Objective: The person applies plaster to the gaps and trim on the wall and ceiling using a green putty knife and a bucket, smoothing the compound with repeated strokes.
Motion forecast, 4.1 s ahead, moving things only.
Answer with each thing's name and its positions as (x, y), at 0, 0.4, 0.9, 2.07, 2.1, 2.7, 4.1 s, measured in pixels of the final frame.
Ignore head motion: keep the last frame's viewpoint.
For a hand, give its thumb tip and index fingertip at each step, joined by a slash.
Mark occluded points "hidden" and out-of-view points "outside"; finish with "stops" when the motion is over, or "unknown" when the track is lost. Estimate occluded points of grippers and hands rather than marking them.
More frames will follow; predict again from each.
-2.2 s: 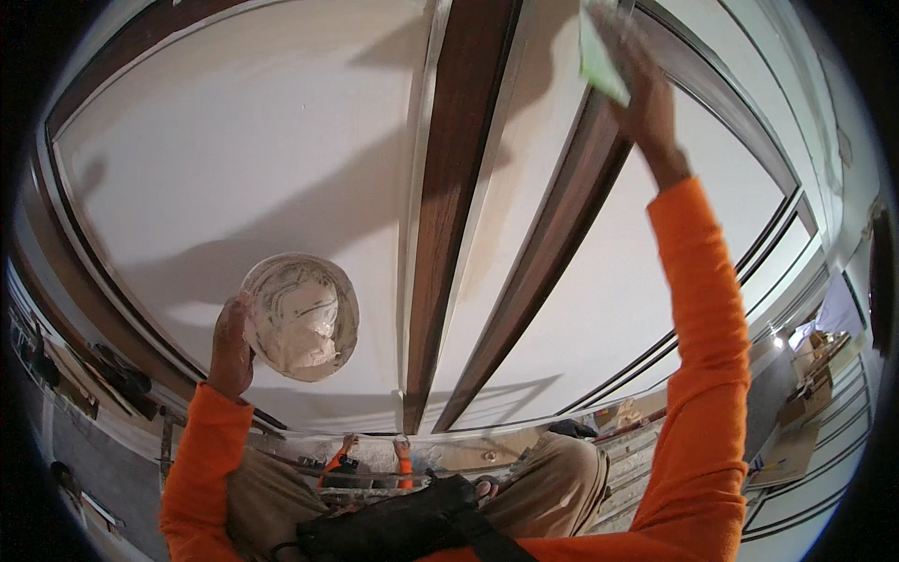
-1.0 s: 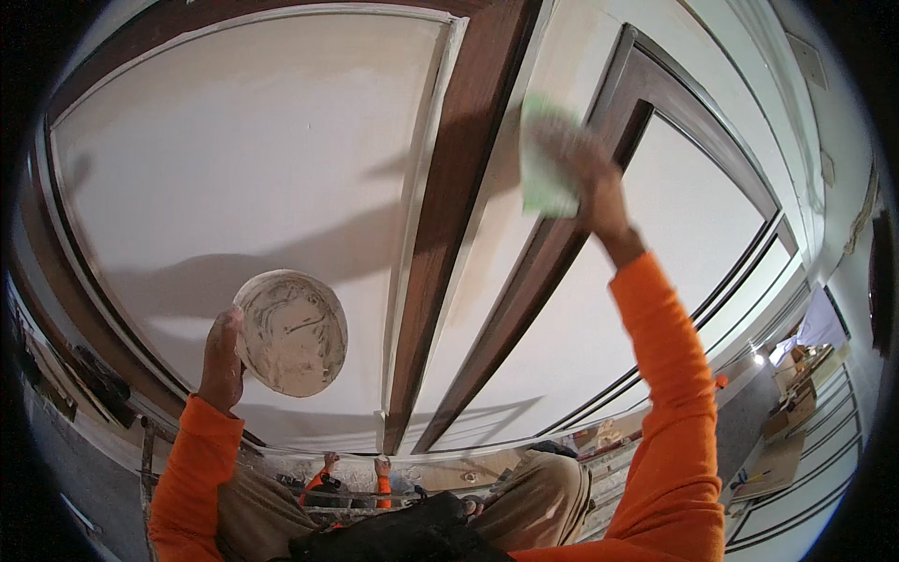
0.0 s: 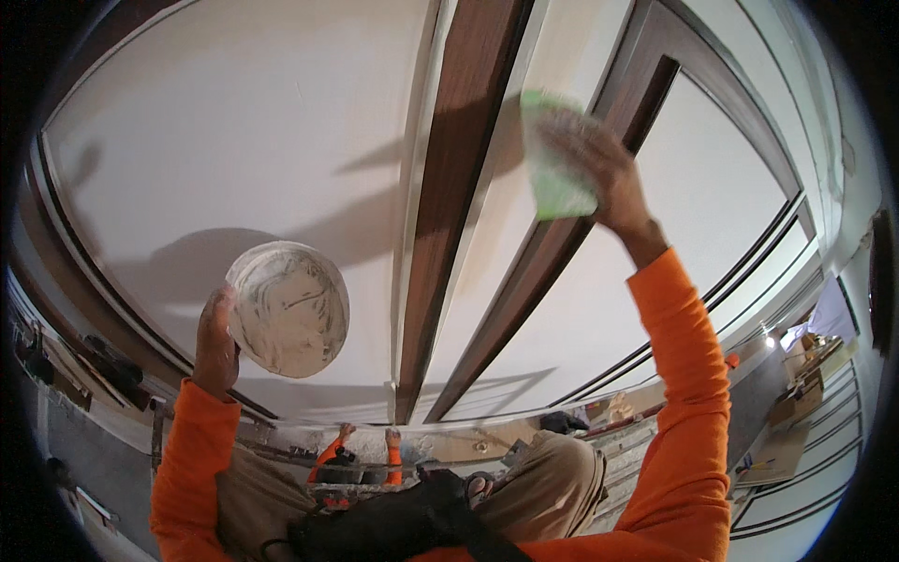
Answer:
white plaster bucket: (287, 309) (281, 313) (274, 311) (283, 294) (268, 288) (147, 215) (153, 211)
green putty knife: (558, 155) (472, 332) (506, 325) (523, 117) (511, 122) (373, 61) outside
left hand: (225, 288)/(247, 281) (221, 291)/(242, 283) (213, 287)/(231, 278) (220, 279)/(244, 268) (205, 270)/(233, 258) (104, 193)/(126, 178) (104, 195)/(129, 179)
right hand: (551, 189)/(538, 139) (480, 346)/(462, 326) (511, 337)/(502, 328) (511, 125)/(513, 120) (484, 132)/(498, 121) (356, 85)/(406, 25) outside

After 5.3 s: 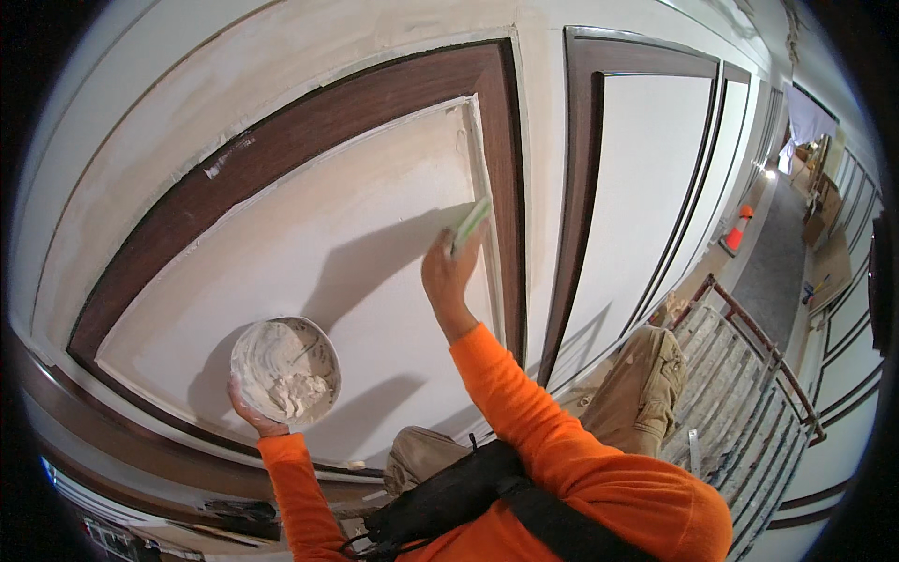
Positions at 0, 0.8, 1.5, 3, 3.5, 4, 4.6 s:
white plaster bucket: (285, 372) (284, 374) (285, 375) (287, 374) (377, 359) (499, 268) (600, 215)
green putty knife: (471, 225) (475, 189) (493, 152) (410, 201) (549, 205) (625, 184) (646, 200)
left hand: (230, 379)/(242, 354) (230, 382)/(243, 356) (229, 382)/(244, 354) (231, 385)/(243, 360) (312, 367)/(336, 343) (437, 246)/(460, 232) (570, 191)/(577, 185)
right hand: (438, 223)/(478, 194) (453, 201)/(478, 163) (482, 162)/(478, 156) (414, 216)/(412, 207) (565, 210)/(550, 194) (645, 182)/(628, 169) (648, 202)/(641, 196)

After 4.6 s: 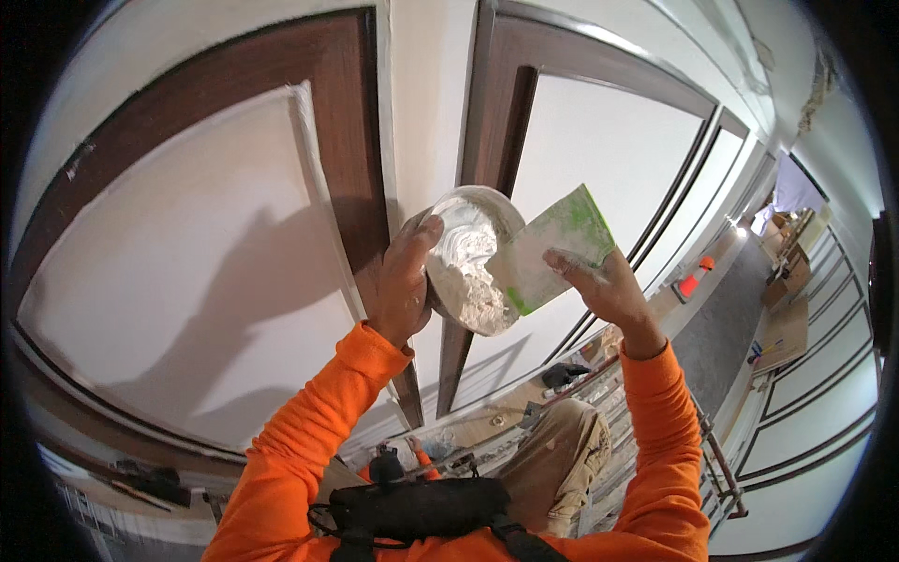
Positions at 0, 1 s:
white plaster bucket: (475, 260) (505, 250)
green putty knife: (552, 250) (632, 118)
left hand: (431, 222)/(456, 213) (451, 221)/(468, 217)
right hand: (552, 255)/(550, 242) (657, 122)/(639, 109)

